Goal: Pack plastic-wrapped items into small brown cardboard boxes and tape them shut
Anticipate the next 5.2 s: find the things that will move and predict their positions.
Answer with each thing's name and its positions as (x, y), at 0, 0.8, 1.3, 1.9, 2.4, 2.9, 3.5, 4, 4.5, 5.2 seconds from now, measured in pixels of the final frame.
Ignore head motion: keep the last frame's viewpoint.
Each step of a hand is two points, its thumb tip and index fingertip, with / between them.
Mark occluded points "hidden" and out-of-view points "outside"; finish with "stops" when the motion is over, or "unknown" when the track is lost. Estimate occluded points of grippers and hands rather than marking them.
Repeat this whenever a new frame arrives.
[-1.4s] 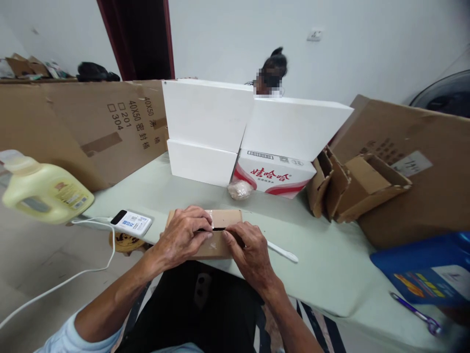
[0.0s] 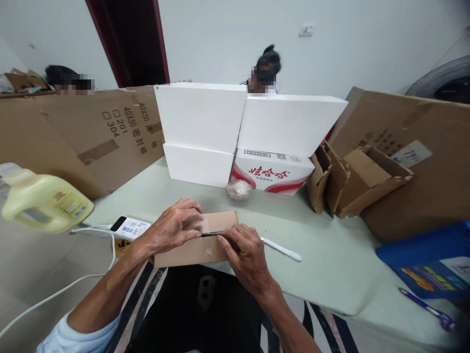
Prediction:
small brown cardboard box: (200, 239) (201, 237) (200, 236) (196, 235) (191, 242) (199, 220) (200, 222) (198, 222) (201, 224) (204, 230)
strip of clear tape: (205, 225) (208, 220) (205, 214) (198, 201) (209, 172) (240, 176) hidden hidden hidden hidden
left hand: (198, 230)/(203, 227) (207, 220)/(206, 230) (205, 213)/(200, 221) (200, 194)/(196, 204) (215, 170)/(211, 174) (239, 175)/(238, 177) (244, 191)/(243, 191) (233, 195)/(245, 192) unknown
right hand: (221, 234)/(221, 242) (221, 229)/(218, 225) (221, 230)/(216, 224) (219, 233)/(216, 226) (205, 253)/(211, 231) (207, 243)/(217, 221) (207, 241)/(217, 223) (208, 244)/(217, 222) (218, 243)/(220, 223) (233, 246)/(235, 250)

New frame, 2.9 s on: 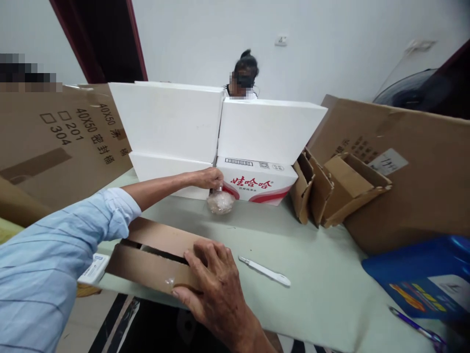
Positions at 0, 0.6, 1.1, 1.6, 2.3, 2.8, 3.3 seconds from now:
small brown cardboard box: (162, 257) (174, 249) (168, 250) (158, 265) (144, 290) (153, 299) (160, 300)
left hand: (217, 187)/(216, 189) (225, 203)/(224, 203) (214, 208)/(226, 204) unknown
right hand: (171, 289)/(184, 257) (173, 281)/(187, 255) (176, 285)/(188, 253) (190, 280)/(192, 255) (205, 291)/(207, 298) (205, 305)/(194, 286) (219, 306)/(225, 266)

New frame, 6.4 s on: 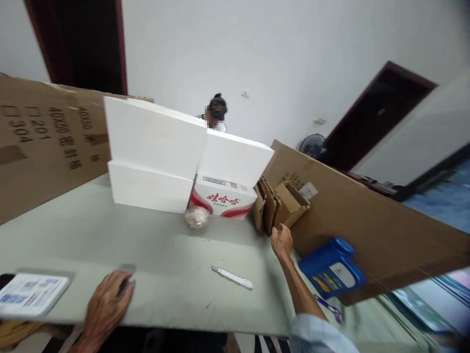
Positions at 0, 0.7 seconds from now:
right hand: (272, 222)/(273, 225) (226, 267)/(227, 265)

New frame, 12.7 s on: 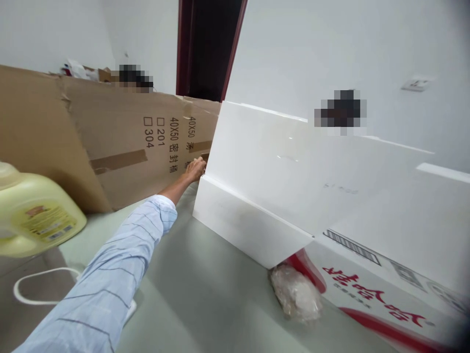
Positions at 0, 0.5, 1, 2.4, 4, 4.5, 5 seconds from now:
small brown cardboard box: (205, 162) (187, 182) (143, 226) outside outside outside outside
left hand: (209, 170)/(207, 165) (181, 178)/(177, 174) (125, 260)/(134, 253) outside outside outside outside

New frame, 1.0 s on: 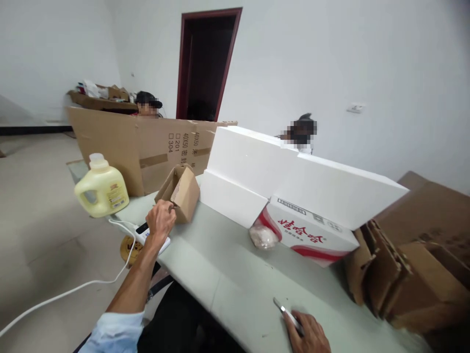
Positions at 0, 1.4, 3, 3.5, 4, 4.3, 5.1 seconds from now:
small brown cardboard box: (178, 193) (222, 253) (232, 288) (227, 302) (238, 274) (238, 268) (233, 273)
left hand: (171, 209)/(174, 208) (174, 269)/(178, 281) (180, 288)/(211, 251) (189, 293)/(213, 262) (216, 262)/(223, 249) (218, 272)/(227, 245) (209, 285)/(224, 251)
right hand: (286, 316)/(288, 316) (246, 278)/(248, 256) (272, 264)/(273, 274) (255, 272)/(253, 281) (280, 270)/(267, 265) (257, 285)/(257, 266) (254, 272)/(249, 257)

